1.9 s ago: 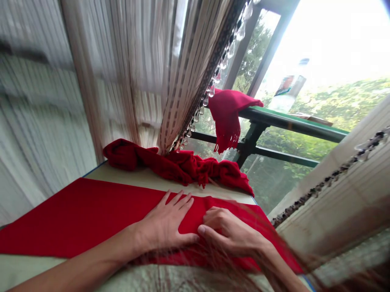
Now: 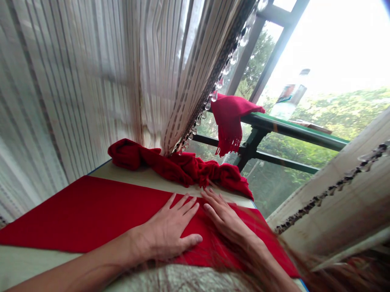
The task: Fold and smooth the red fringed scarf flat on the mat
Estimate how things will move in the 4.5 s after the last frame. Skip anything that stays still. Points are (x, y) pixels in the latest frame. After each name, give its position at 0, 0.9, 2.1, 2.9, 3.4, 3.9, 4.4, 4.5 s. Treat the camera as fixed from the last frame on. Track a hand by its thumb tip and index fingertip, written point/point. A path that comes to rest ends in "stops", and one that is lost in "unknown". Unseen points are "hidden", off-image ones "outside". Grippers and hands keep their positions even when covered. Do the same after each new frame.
left hand: (202, 243)/(200, 208) (197, 229)/(195, 199) (195, 222)/(193, 195) (196, 235)/(193, 199) (197, 237)/(197, 203) (194, 240)/(192, 203) (195, 247)/(193, 204) unknown
right hand: (205, 206)/(200, 193) (204, 207)/(199, 192) (203, 212)/(197, 195) (202, 212)/(197, 194) (202, 212)/(197, 194) (204, 209)/(194, 205) (201, 212)/(196, 223) (201, 212)/(197, 221)

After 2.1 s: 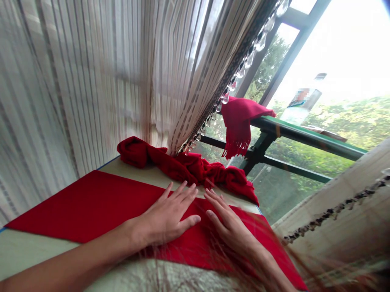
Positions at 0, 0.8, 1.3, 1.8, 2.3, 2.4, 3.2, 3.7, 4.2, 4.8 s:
left hand: (200, 223)/(198, 195) (201, 235)/(198, 200) (201, 238)/(202, 204) (198, 240)/(196, 204) (199, 247)/(197, 204) unknown
right hand: (208, 213)/(202, 195) (207, 213)/(202, 195) (207, 213)/(202, 195) (209, 210)/(199, 205) (206, 213)/(201, 224) (206, 213)/(201, 222) (202, 218)/(196, 223) (200, 221)/(194, 222) (200, 219)/(194, 220) (202, 219)/(197, 220)

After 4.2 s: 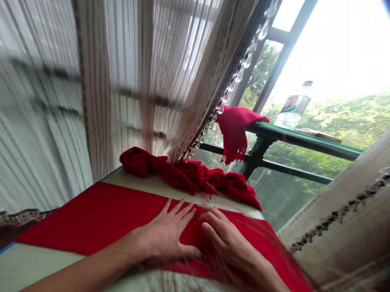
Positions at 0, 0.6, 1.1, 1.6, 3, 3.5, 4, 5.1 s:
red scarf folded into a long strip: (149, 221) (149, 220) (149, 220) (149, 221) (168, 230) (167, 226) (168, 228) (172, 228)
left hand: (203, 258)/(197, 211) (202, 258)/(197, 211) (202, 257)/(197, 210) (204, 257)/(198, 211) (203, 259)/(197, 211) (203, 244)/(200, 211) (135, 210)/(139, 193) (81, 208)/(89, 191)
right hand: (203, 227)/(197, 228) (204, 227)/(200, 228) (205, 224)/(202, 233) (205, 227)/(204, 240) (204, 235)/(199, 211) unknown

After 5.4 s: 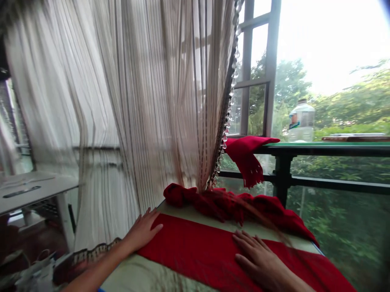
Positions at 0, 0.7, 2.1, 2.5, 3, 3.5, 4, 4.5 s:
red scarf folded into a long strip: (213, 253) (219, 254) (220, 254) (224, 251) (221, 245) (218, 245) (214, 243) (210, 246)
left hand: (161, 226)/(160, 213) (197, 230)/(188, 237) (215, 244)/(209, 253) (231, 234)/(221, 236) (278, 254)/(271, 256) (273, 244)/(269, 239) (292, 280)/(273, 240) outside/(282, 252)
right hand: (235, 255)/(232, 237) (254, 238)/(247, 228) (267, 256)/(264, 239) (269, 256)/(266, 239) (280, 259)/(266, 238) (290, 264)/(271, 239) (288, 261)/(270, 239) (283, 258)/(268, 239)

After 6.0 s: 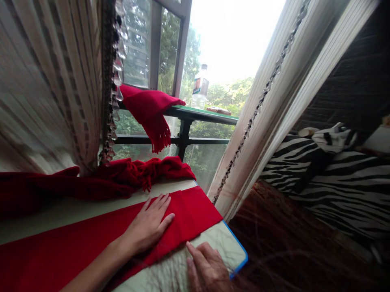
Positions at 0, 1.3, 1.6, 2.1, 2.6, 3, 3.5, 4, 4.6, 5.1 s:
red scarf folded into a long strip: (110, 243) (105, 243) (105, 243) (103, 243) (91, 250) (97, 249) (95, 257) (109, 252) (106, 252) (105, 251)
left hand: (173, 215)/(171, 199) (173, 216)/(171, 198) (174, 218)/(170, 197) (179, 226)/(170, 198) (159, 226)/(154, 203) (143, 234)/(142, 207) (156, 196)/(158, 197) (159, 196)/(159, 198) (161, 198)/(163, 193) (169, 234)/(162, 203)
right hand: (190, 261)/(182, 242) (171, 263)/(176, 244) (171, 260)/(175, 234) (182, 273)/(180, 246) (152, 208)/(153, 193) (155, 212)/(156, 197) (162, 210)/(164, 193) (163, 209)/(166, 193) (164, 207)/(165, 192) (162, 215)/(160, 198)

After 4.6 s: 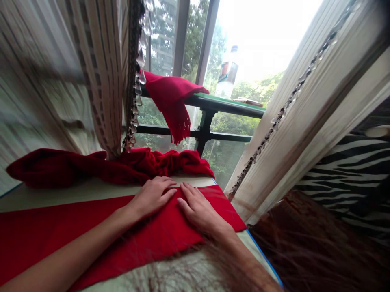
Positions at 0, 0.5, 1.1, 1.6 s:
red scarf folded into a long strip: (119, 234) (118, 233) (98, 239) (74, 244)
left hand: (175, 190)/(177, 185) (180, 230)/(176, 196) (181, 259)/(178, 204) (146, 239)/(148, 202)
right hand: (177, 200)/(180, 185) (174, 208)/(175, 190) (172, 224)/(175, 200) (149, 212)/(152, 194)

